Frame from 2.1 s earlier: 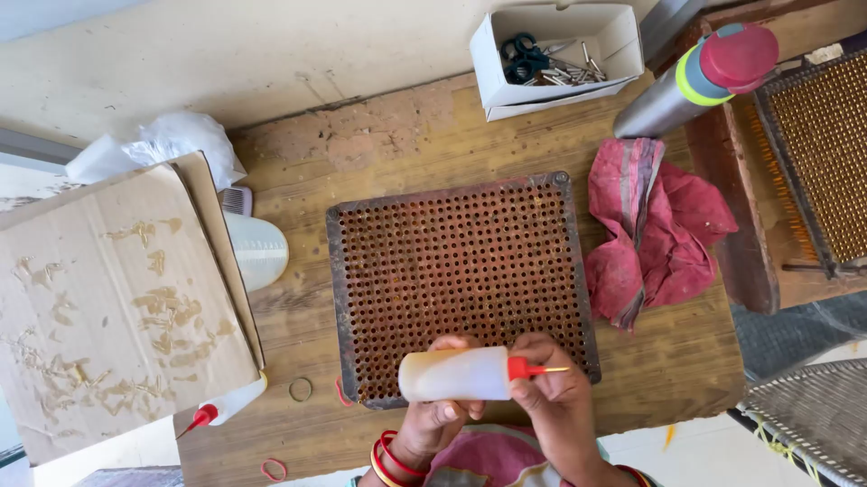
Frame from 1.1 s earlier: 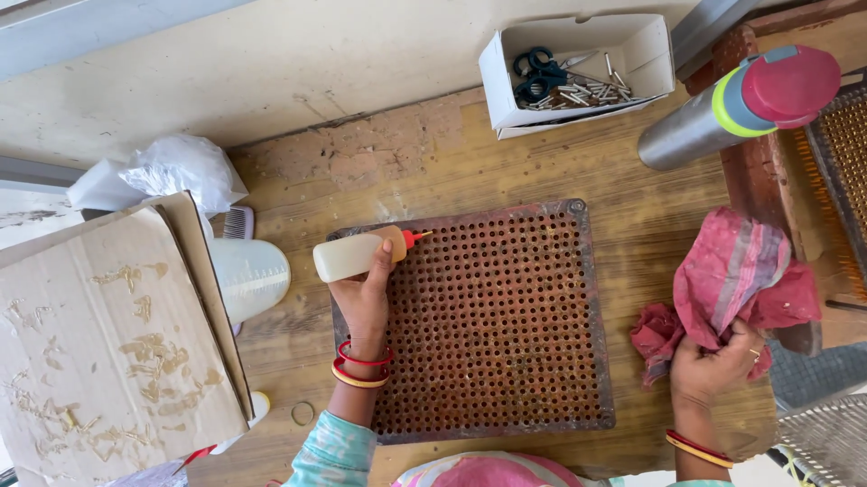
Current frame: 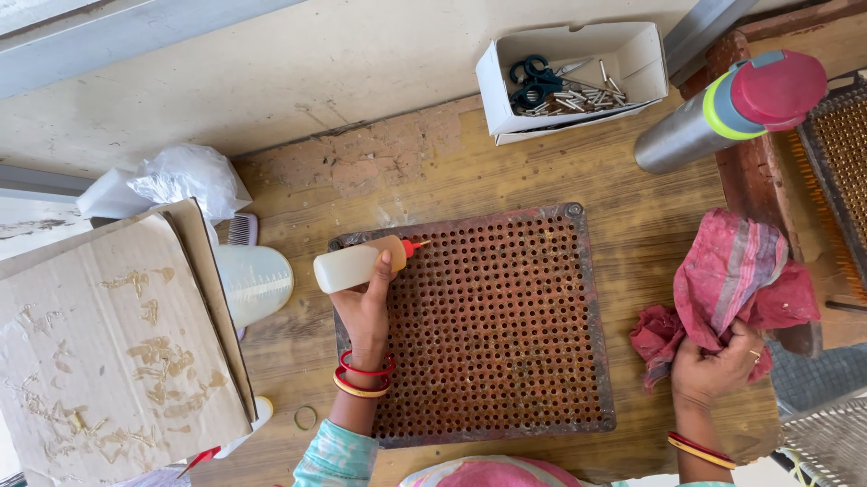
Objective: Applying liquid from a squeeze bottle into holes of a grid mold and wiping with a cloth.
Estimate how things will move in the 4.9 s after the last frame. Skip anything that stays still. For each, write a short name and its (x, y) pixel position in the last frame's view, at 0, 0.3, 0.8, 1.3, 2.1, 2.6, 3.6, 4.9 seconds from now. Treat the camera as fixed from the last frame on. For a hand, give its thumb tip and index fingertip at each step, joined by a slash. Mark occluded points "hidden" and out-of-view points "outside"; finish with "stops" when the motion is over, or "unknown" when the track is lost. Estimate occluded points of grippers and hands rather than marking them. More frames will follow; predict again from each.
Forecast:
squeeze bottle of amber liquid with red nozzle: (364, 264) (366, 266) (367, 269) (368, 275) (367, 289) (368, 298) (370, 317) (374, 329)
left hand: (385, 256)/(371, 252) (383, 259)/(369, 253) (387, 262)/(371, 256) (384, 269)/(369, 262) (386, 284)/(368, 277) (382, 293)/(370, 285) (389, 313)/(376, 307) (391, 326)/(378, 317)

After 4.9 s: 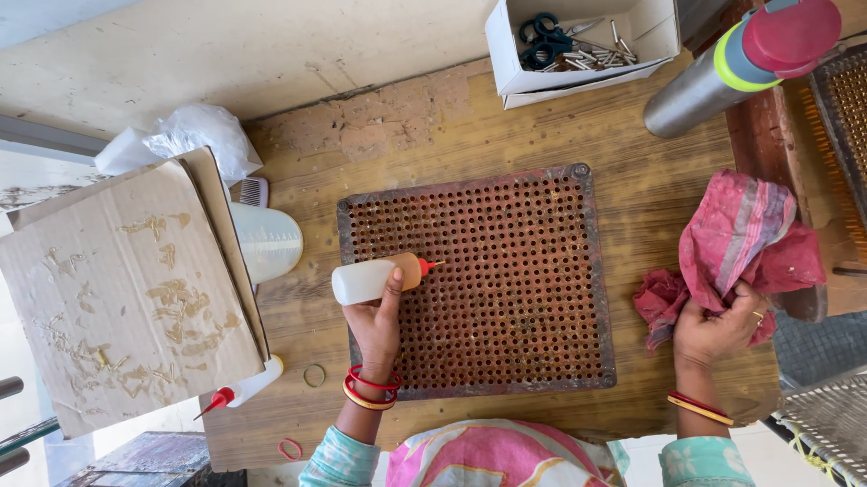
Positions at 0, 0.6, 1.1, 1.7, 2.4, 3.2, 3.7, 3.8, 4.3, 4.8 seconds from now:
squeeze bottle of amber liquid with red nozzle: (381, 277) (383, 288) (383, 298) (380, 305) (384, 313) (384, 324) (389, 326) (387, 329) (387, 332) (387, 341)
left hand: (398, 274)/(384, 267) (398, 284)/(387, 277) (397, 295)/(387, 289) (395, 300)/(385, 295) (399, 309)/(388, 304) (400, 321)/(389, 313) (409, 324)/(397, 318) (408, 326)/(393, 321) (403, 331)/(393, 324) (401, 340)/(392, 333)

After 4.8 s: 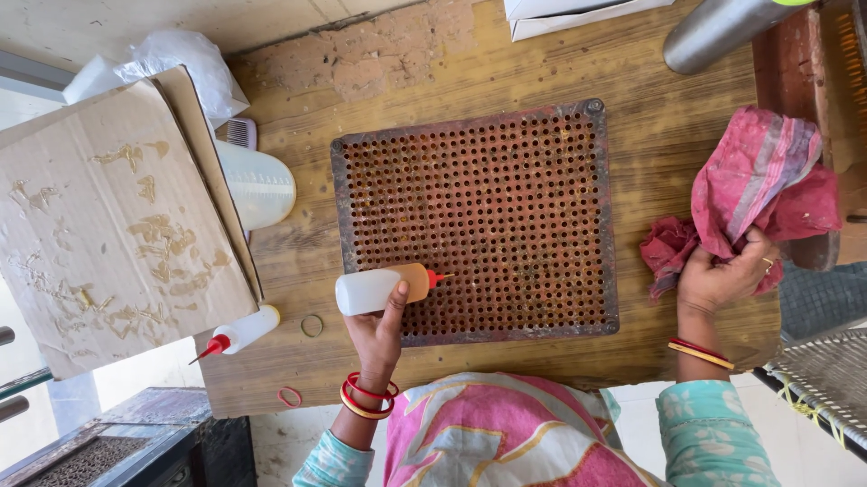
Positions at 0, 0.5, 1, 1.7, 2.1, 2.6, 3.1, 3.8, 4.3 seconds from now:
squeeze bottle of amber liquid with red nozzle: (386, 288) (390, 295) (391, 298) (393, 306) (390, 314) (392, 315) (391, 322) stops
left hand: (400, 287)/(391, 281) (411, 294)/(397, 288) (407, 298)/(395, 291) (411, 307)/(400, 300) (411, 315)/(400, 309) (409, 317)/(401, 310) (412, 325)/(400, 316) stops

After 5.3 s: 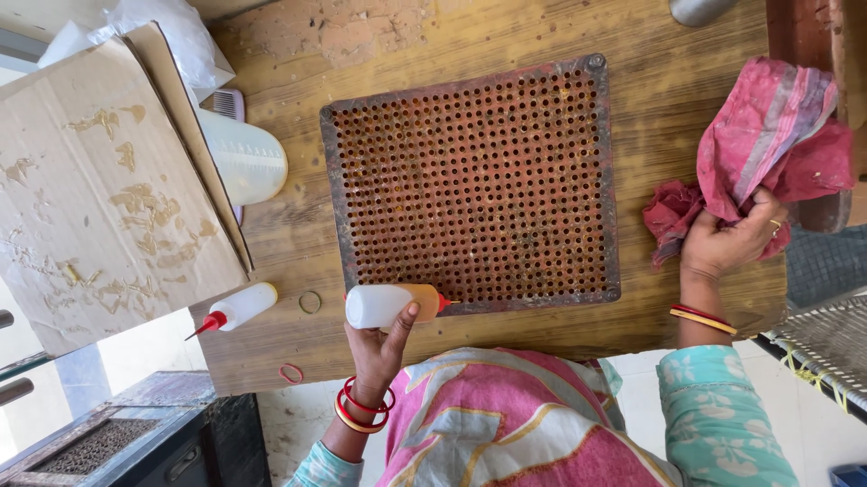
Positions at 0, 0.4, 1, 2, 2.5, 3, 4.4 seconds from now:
squeeze bottle of amber liquid with red nozzle: (396, 306) (380, 251) (392, 237) (395, 246) (393, 252) (397, 262) (403, 280)
left hand: (414, 307)/(407, 302) (391, 249)/(386, 245) (406, 232)/(398, 228) (415, 243)/(402, 238) (404, 250)/(396, 242) (409, 260)/(397, 253) (423, 280)/(408, 271)

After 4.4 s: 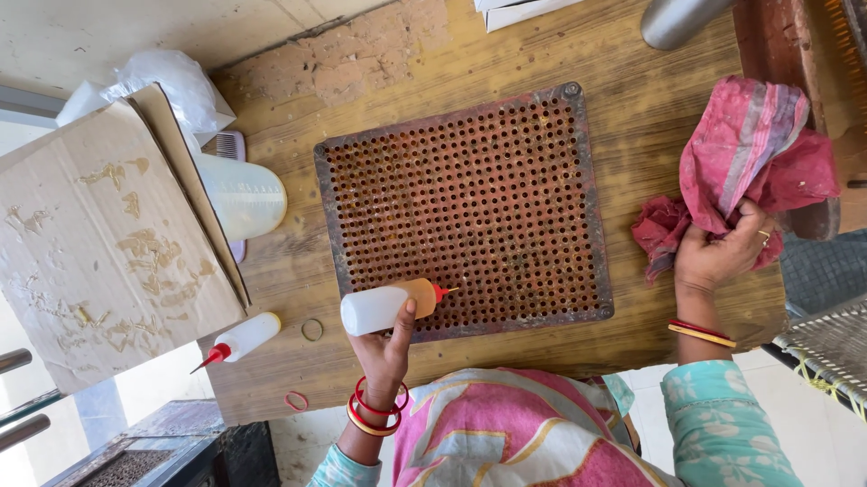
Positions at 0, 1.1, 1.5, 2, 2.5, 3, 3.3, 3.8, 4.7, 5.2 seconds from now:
squeeze bottle of amber liquid with red nozzle: (392, 306) (393, 312) (394, 319) (393, 321) (393, 328) (393, 332) (395, 331) (373, 317) (338, 159) (337, 152)
left hand: (411, 305)/(397, 297) (408, 312)/(396, 303) (412, 318)/(398, 310) (408, 323)/(398, 314) (407, 329)/(395, 316) (410, 333)/(399, 323) (409, 334)/(401, 322) (371, 316)/(377, 301) (349, 143)/(348, 144) (347, 135)/(348, 137)

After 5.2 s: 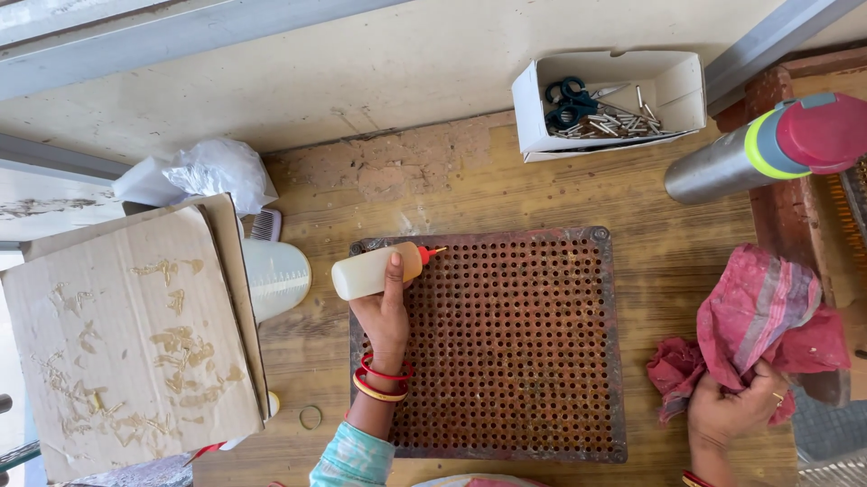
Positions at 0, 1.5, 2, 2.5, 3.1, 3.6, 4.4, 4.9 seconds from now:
squeeze bottle of amber liquid with red nozzle: (381, 269) (338, 374) (383, 315) (387, 315) (386, 325) (387, 332) (385, 342) (387, 350)
pink striped cloth: (749, 327) (708, 349) (739, 353) stops
left hand: (394, 258)/(392, 253) (350, 366)/(344, 342) (397, 306)/(390, 298) (403, 306)/(393, 299) (399, 319)/(393, 308) (401, 326)/(391, 314) (398, 335)/(392, 325) (401, 345)/(393, 334)
right hand: (718, 364)/(744, 365) (700, 392)/(710, 381) (712, 392)/(734, 390) stops

